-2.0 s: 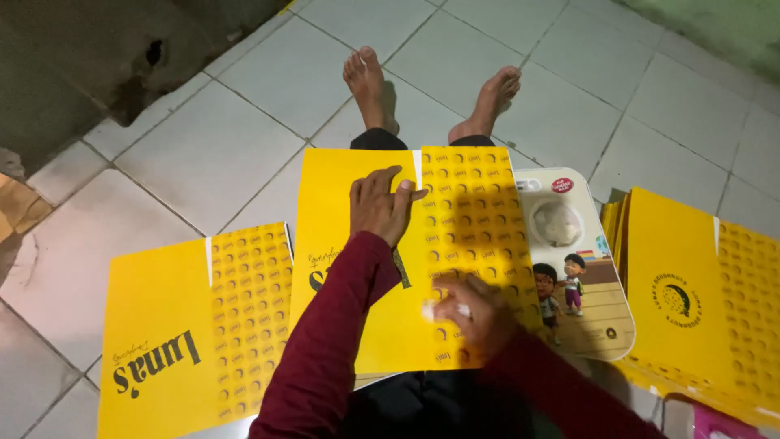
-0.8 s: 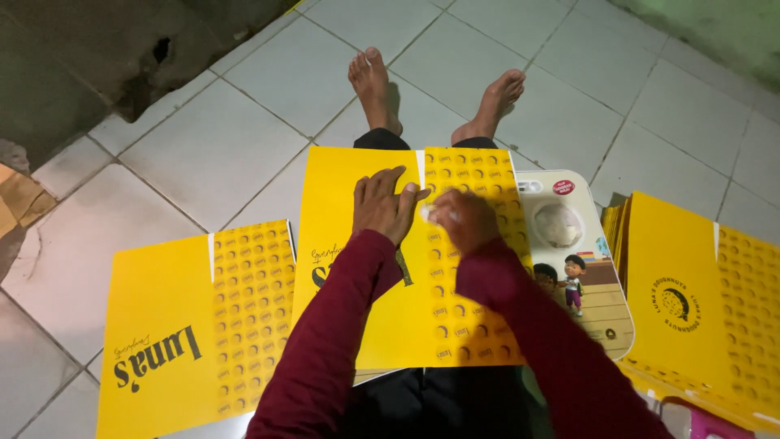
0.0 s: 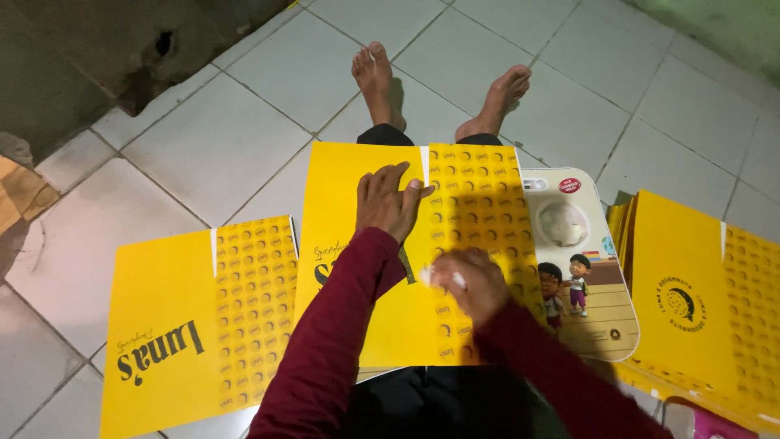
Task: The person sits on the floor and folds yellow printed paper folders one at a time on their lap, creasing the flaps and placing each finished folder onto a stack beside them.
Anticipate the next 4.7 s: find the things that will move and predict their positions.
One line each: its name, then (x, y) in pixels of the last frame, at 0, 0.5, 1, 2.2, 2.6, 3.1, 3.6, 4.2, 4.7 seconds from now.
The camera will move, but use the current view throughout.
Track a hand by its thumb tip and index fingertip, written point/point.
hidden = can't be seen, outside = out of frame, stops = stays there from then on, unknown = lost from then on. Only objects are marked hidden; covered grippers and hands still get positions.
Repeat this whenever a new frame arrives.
crumpled white tissue: (434, 277) (436, 260) (430, 257) (436, 193) (557, 222) (570, 211) (546, 221) (548, 215) (559, 216)
left hand: (415, 183)/(429, 192) (416, 182)/(428, 189) (422, 175)/(425, 193) (404, 171)/(407, 178) (274, 191)/(293, 190) (319, 316)/(304, 297) (315, 318)/(305, 305) (317, 317)/(307, 303) (306, 314)/(308, 308)
right hand: (439, 280)/(438, 274) (439, 264)/(443, 255) (432, 257)/(434, 239) (438, 198)/(442, 192) (563, 213)/(569, 217) (567, 227)/(578, 200) (568, 238)/(558, 190) (552, 239)/(593, 185) (596, 258)/(616, 208)

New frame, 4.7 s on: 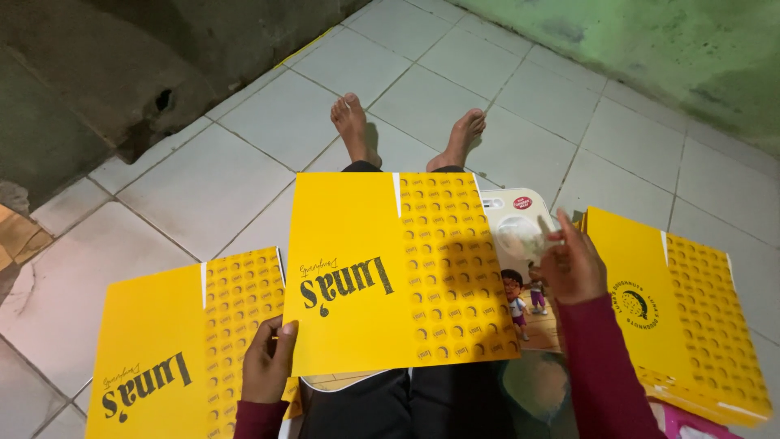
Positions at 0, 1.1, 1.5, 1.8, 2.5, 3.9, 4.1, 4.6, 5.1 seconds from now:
yellow Luna's paper folder: (395, 268) (131, 330) (182, 362) (196, 353) (280, 331) stops
yellow Luna's paper folder: (673, 307) (673, 307) (673, 307) (673, 307) (673, 307) outside (547, 191) (411, 274) (408, 274)
left hand: (291, 328)/(292, 324) outside (97, 438)/outside (115, 420)/(112, 425) (446, 288)/(446, 295) (666, 334)/(732, 287) (513, 335)/(560, 296) (415, 366)/(412, 328) (387, 373)/(397, 362)
right hand: (548, 258)/(556, 211) (261, 370)/(262, 325) (276, 393)/(268, 357) (273, 400)/(270, 372) (599, 347)/(604, 331) outside (671, 369)/(712, 315) (465, 376)/(480, 325) (479, 354)/(472, 334)

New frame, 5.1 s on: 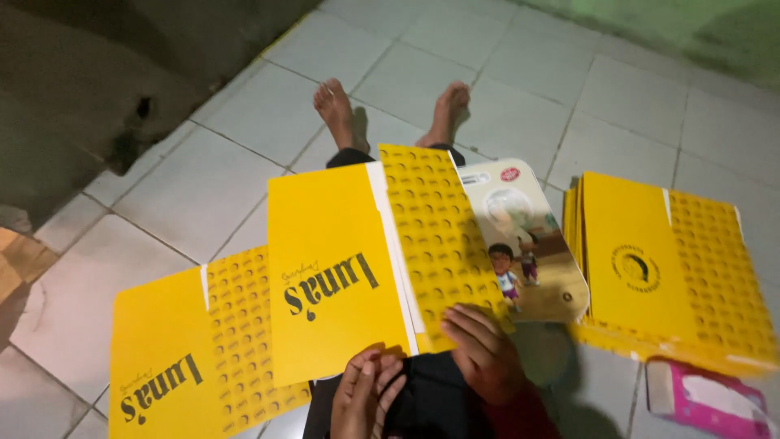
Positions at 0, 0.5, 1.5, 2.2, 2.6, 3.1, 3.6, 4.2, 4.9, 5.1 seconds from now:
yellow Luna's paper folder: (384, 262) (386, 256) (374, 258) (392, 253) (391, 253) (388, 253) (388, 253) (382, 253) (368, 258) (361, 258)
thin glue applicator stick: hidden hidden hidden hidden (541, 353) (514, 341) (518, 342) (554, 349) (416, 304) (405, 300)
left hand: (366, 364)/(378, 352) (360, 381)/(364, 361) (324, 337)/(345, 315) (367, 322)/(377, 303) (367, 323)/(375, 304) (368, 323)/(375, 303) (366, 323)/(372, 305) (361, 322)/(367, 305) (372, 332)/(373, 316) (370, 333)/(376, 319)
right hand: (453, 342)/(443, 323) (453, 334)/(452, 320) (426, 376)/(419, 350) (566, 421)/(566, 408) (557, 370)/(558, 360) (523, 348)/(521, 338) (530, 350)/(526, 340) (593, 350)/(581, 345) (443, 299)/(436, 294) (426, 294)/(420, 291)

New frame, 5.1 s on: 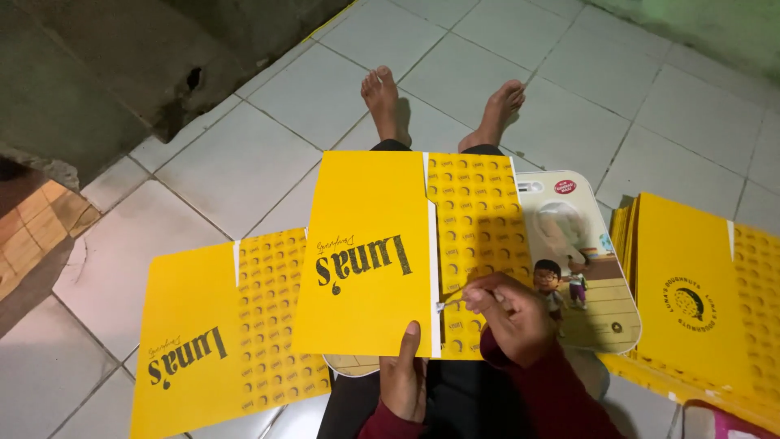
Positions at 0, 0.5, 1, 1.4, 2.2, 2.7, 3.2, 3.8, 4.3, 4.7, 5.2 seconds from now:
thin glue applicator stick: (453, 301) (449, 310) (447, 274) (446, 305) (444, 245) (442, 252) (442, 227) (441, 204) (440, 201) (443, 225) (444, 224)
right hand: (476, 298)/(470, 294) (465, 311)/(459, 309) (457, 278)/(460, 267) (457, 308)/(452, 310) (456, 237)/(455, 241) (451, 244)/(449, 247) (451, 218)/(449, 219) (448, 191)/(447, 198) (443, 194)/(438, 196) (452, 215)/(449, 219) (452, 223)/(448, 222)

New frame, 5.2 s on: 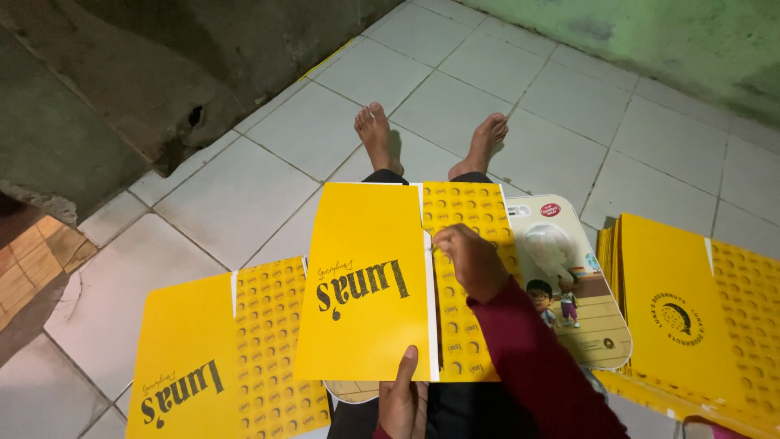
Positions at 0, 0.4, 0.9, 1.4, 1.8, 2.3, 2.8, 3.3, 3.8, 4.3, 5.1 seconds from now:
thin glue applicator stick: (436, 246) (443, 297) (506, 344) (550, 376) (546, 380) (546, 383) (588, 389) (454, 354) (439, 345) (437, 332) (432, 338)
left hand: (410, 353)/(405, 337) (412, 352)/(412, 338) (398, 373)/(391, 343) (394, 368)/(392, 343) (395, 367)/(390, 341) (396, 367)/(394, 342) (402, 369)/(401, 354) stops
right hand: (444, 244)/(440, 244) (455, 299)/(452, 295) (723, 408)/(718, 405) (561, 383)/(560, 374) (555, 386)/(552, 377) (556, 389)/(554, 381) (624, 399)/(615, 397) (487, 335)/(475, 335) (460, 327)/(455, 327) (457, 326)/(452, 321) (449, 338)/(439, 336)

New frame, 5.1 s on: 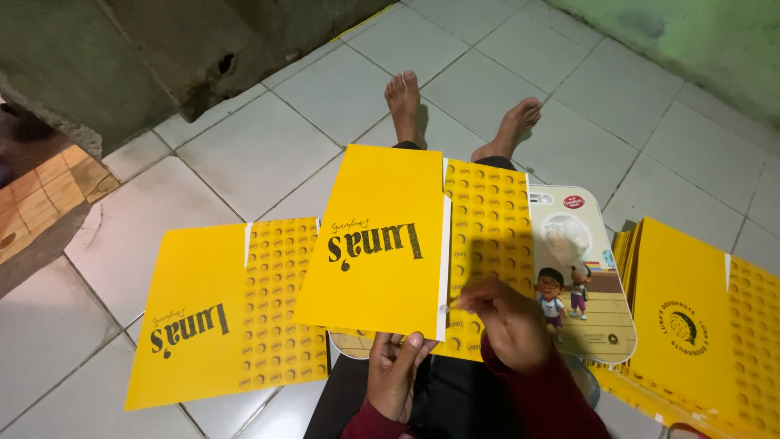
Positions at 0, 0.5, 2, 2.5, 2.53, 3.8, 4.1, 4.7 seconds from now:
thin glue applicator stick: (453, 305) (458, 301) (462, 345) (458, 345) (458, 346) (479, 328) (467, 333) (459, 296)
left hand: (416, 337)/(414, 316) (418, 337)/(414, 316) (421, 318)/(423, 326) (420, 319)/(422, 326) (420, 319)/(421, 327) (427, 328)/(428, 315) (425, 333)/(423, 321) (423, 338)/(419, 330)
right hand: (470, 308)/(461, 303) (477, 308)/(469, 302) (485, 378)/(480, 371) (475, 373)/(475, 369) (475, 375)/(475, 372) (505, 337)/(507, 337) (489, 336)/(480, 333) (476, 294)/(469, 290)

